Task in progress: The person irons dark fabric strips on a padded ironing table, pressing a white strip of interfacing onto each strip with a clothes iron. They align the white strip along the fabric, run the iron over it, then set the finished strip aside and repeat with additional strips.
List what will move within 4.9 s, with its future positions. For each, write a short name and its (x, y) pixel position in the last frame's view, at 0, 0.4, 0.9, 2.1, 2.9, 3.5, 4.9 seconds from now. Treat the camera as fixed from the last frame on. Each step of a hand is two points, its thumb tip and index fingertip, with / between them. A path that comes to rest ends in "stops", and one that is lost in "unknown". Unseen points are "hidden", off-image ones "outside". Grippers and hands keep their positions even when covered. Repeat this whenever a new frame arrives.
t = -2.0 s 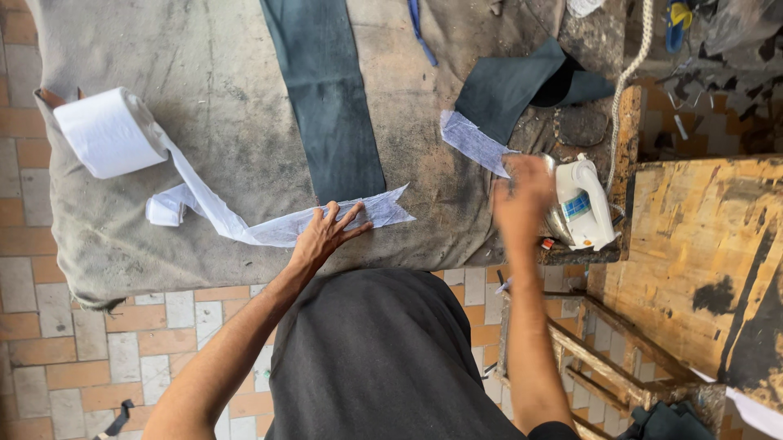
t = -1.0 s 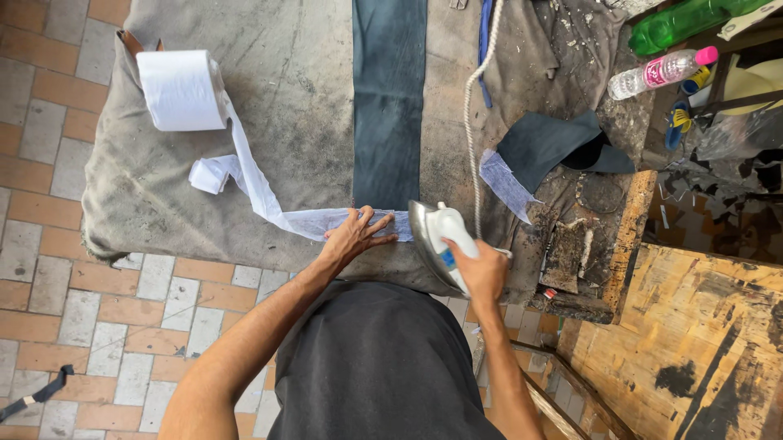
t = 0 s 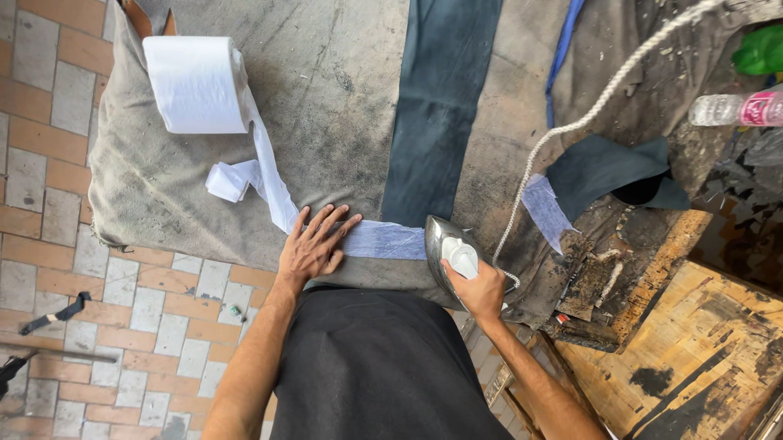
white clothes iron: (455, 257) (455, 258) (472, 267) (407, 246) stops
short white interfacing strip: (389, 241) (390, 245) (395, 237) (364, 238) (355, 239) hidden hidden
left hand: (339, 249)/(358, 218) (342, 256)/(358, 221) (342, 245)/(359, 210) (347, 247)/(349, 214) (338, 242)/(339, 212) (351, 243)/(341, 241) (383, 141)/(407, 116)
right hand: (445, 261)/(459, 257) (446, 263)/(462, 266) (471, 266)/(478, 268) (397, 272)/(407, 262) (392, 267)/(407, 259) (384, 259)/(403, 250) (379, 260)/(400, 249)

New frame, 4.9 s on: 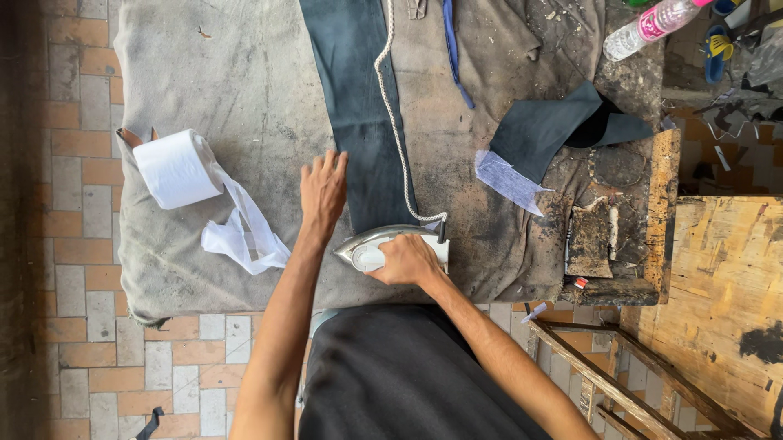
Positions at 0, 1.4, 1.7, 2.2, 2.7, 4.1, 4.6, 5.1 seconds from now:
white clothes iron: (385, 251) (388, 251) (449, 259) (434, 247) (426, 242) (576, 247) (604, 246) (604, 246)
long dark fabric strip: (361, 116) (361, 116) (361, 116) (361, 116) (361, 116) (361, 116) (369, 118) (416, 175)
short white interfacing strip: hidden hidden (376, 251) (374, 251) (367, 253) (404, 243) (422, 210) (445, 162)
left hand: (338, 170)/(349, 143) (371, 182)/(353, 140) (364, 180)/(356, 146) (345, 257)/(347, 242) (349, 268)/(339, 250) (377, 269)/(379, 247) (369, 236)/(371, 225) (402, 253)/(400, 251)
right hand: (367, 272)/(384, 258) (366, 272)/(385, 252) (441, 269)/(457, 257) (418, 269)/(433, 254) (404, 263)/(425, 254) (564, 243)/(588, 244) (554, 229)/(584, 216) (418, 225)/(411, 206)

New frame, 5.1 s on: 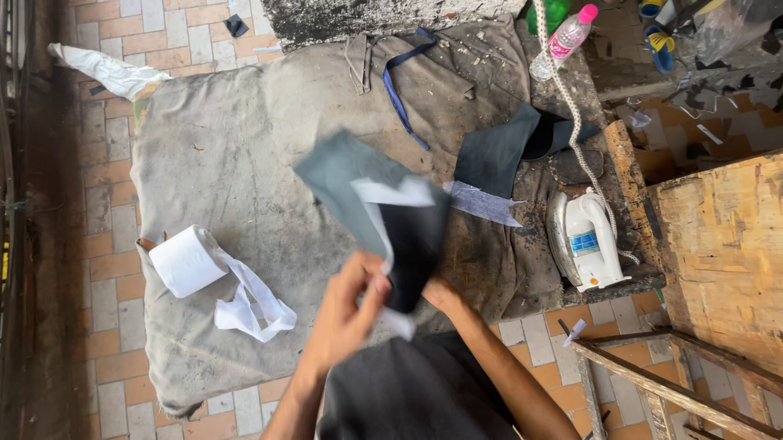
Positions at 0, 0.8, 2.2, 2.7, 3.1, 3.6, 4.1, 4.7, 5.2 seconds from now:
long dark fabric strip: (379, 214) (335, 274) (483, 258) (483, 258) hidden hidden hidden hidden hidden
dark fabric strip with white end: (502, 149) (502, 149) (430, 239) (391, 267) (401, 272) (401, 272) (405, 270) (409, 268) (355, 275)
short white interfacing strip: (394, 196) hidden (279, 247) (279, 247) (279, 247) (279, 247) (279, 247) (279, 247) hidden
left hand: (379, 283)/(379, 283) (180, 268)/(196, 266) (341, 274)/(336, 272) (277, 304)/(264, 311) (283, 284)/(263, 282) (285, 280)/(261, 273) (290, 272)/(265, 269) (293, 265)/(276, 267) (261, 262)/(287, 264)
right hand: (408, 262)/(401, 247) (456, 292)/(446, 278) (352, 311)/(350, 293) (429, 303)/(433, 266) (453, 300)/(455, 274) (504, 268)/(531, 243) (517, 251)/(527, 250) (523, 251)/(531, 241) (329, 284)/(334, 267)

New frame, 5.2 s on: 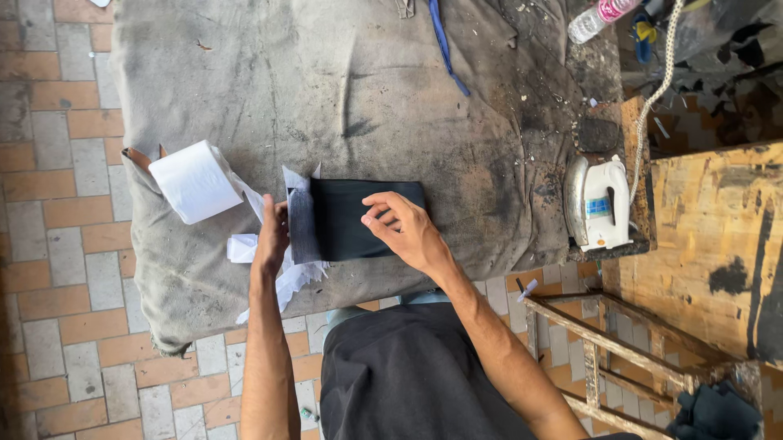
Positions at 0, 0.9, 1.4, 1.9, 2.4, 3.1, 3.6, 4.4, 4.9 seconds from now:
dark fabric strip with white end: (357, 220) (413, 227) (488, 287) (545, 287) (640, 315) outside outside hidden hidden
dark fabric panel with stepped edge: hidden hidden hidden hidden hidden hidden hidden (711, 422) (744, 420)
left hand: (270, 194)/(295, 201) (462, 277)/(461, 255) (612, 327)/(601, 312) (635, 292)/(626, 275) (602, 271)/(589, 252) (606, 260)/(593, 246) (609, 281)/(596, 272) (619, 297)/(603, 293) (576, 315)/(566, 308)
right hand: (370, 223)/(371, 207) (460, 270)/(460, 252) (565, 320)/(559, 299) (626, 342)/(619, 332) (746, 336)/(739, 338) outside (731, 437)/outside (740, 439)/outside outside

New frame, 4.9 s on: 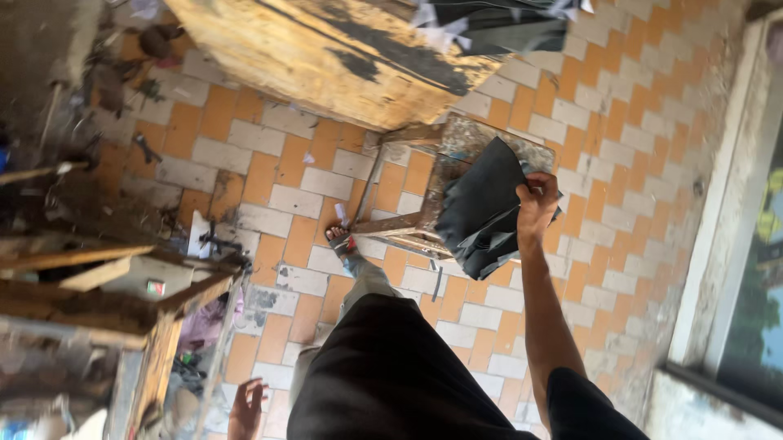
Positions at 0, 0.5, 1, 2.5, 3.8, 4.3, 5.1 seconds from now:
dark fabric panel with stepped edge: (487, 202) (246, 419) outside outside outside outside outside
left hand: (265, 369)/(264, 359) outside outside outside outside outside outside
right hand: (521, 185)/(531, 174) (291, 379)/(287, 372) outside outside outside outside outside

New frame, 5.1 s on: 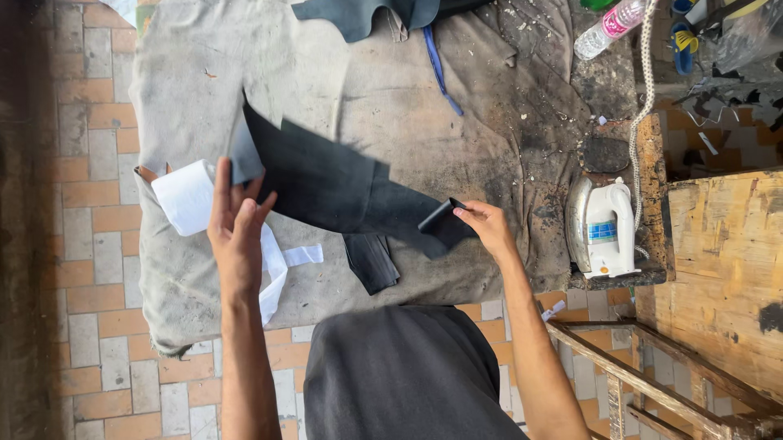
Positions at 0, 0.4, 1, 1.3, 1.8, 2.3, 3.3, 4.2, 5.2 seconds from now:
dark fabric panel with stepped edge: (330, 181) (291, 196) (280, 183) (279, 206) (310, 200) (427, 243) (389, 210) (394, 244) (394, 249)
small black fabric piece: (371, 262) (371, 262) (371, 262) (372, 265) (458, 195) (521, 136) stops
small dark grey fabric piece: (440, 218) (492, 195) (367, 237) (354, 236) (454, 176) (563, 119) stops
left hand: (255, 201)/(222, 161) (184, 236)/(161, 204) (251, 237)/(239, 193) (249, 246)/(237, 205) (280, 256)/(277, 221) (356, 329)/(360, 225) (343, 251)/(336, 219) (229, 304)/(215, 287) (296, 234)/(255, 195)
right hand: (458, 212)/(454, 205) (499, 200)/(498, 182) (390, 255)/(409, 235) (364, 252)/(381, 227) (450, 189)/(468, 195) (408, 211)/(411, 170) (499, 215)/(506, 198) (420, 274)/(410, 244) (420, 238)/(416, 234)

